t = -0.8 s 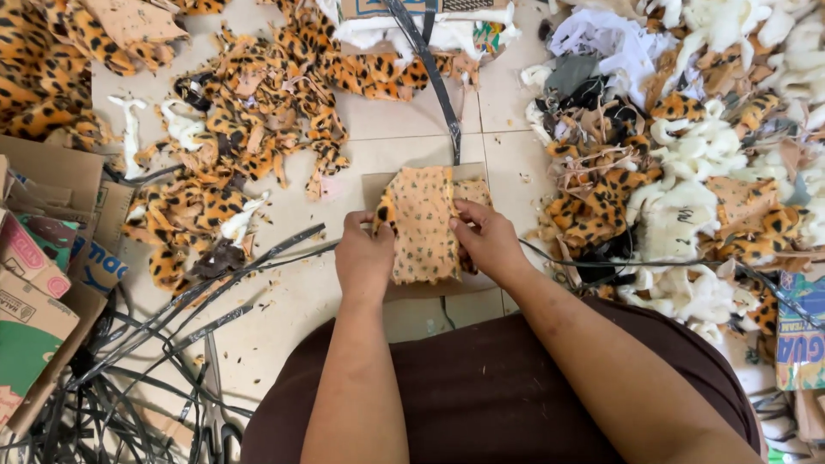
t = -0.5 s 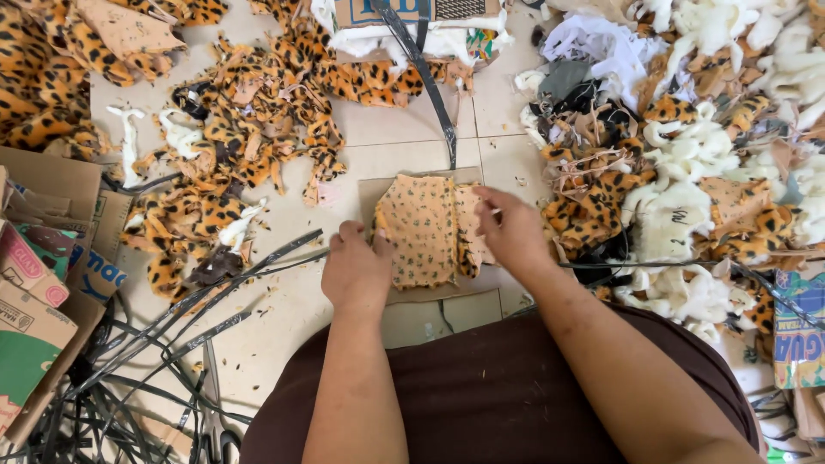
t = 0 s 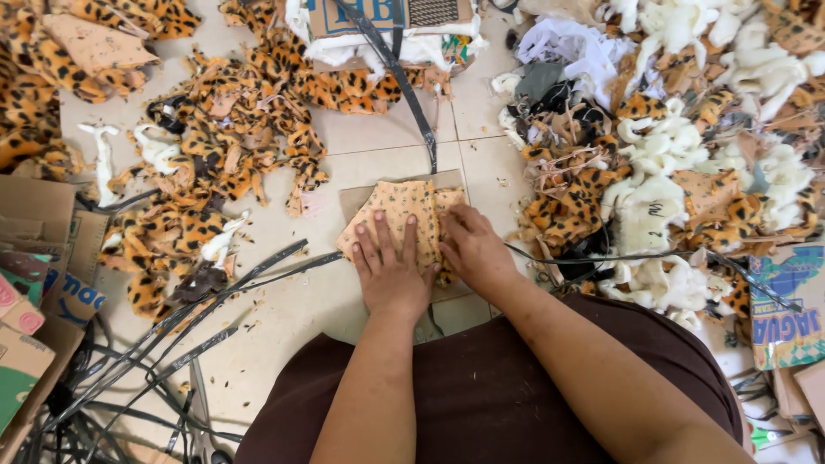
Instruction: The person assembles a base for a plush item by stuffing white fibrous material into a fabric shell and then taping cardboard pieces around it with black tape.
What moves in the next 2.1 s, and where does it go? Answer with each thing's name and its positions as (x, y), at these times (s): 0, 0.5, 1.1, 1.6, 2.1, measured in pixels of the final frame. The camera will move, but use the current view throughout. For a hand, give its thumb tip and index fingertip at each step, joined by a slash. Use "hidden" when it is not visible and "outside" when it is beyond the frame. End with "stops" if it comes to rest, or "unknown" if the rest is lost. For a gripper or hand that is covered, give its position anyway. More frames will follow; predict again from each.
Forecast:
small leopard-print fabric scrap with tan backing: (710, 197) (710, 197) (710, 191) (807, 177) (694, 189)
left hand: (438, 262)/(409, 218) (459, 263)/(429, 220) (573, 268)/(552, 216) (767, 217)/(730, 194) (700, 198)/(688, 220)
right hand: (441, 245)/(441, 217) (456, 235)/(453, 218) (758, 196)/(747, 172) outside (743, 246)/(746, 233)

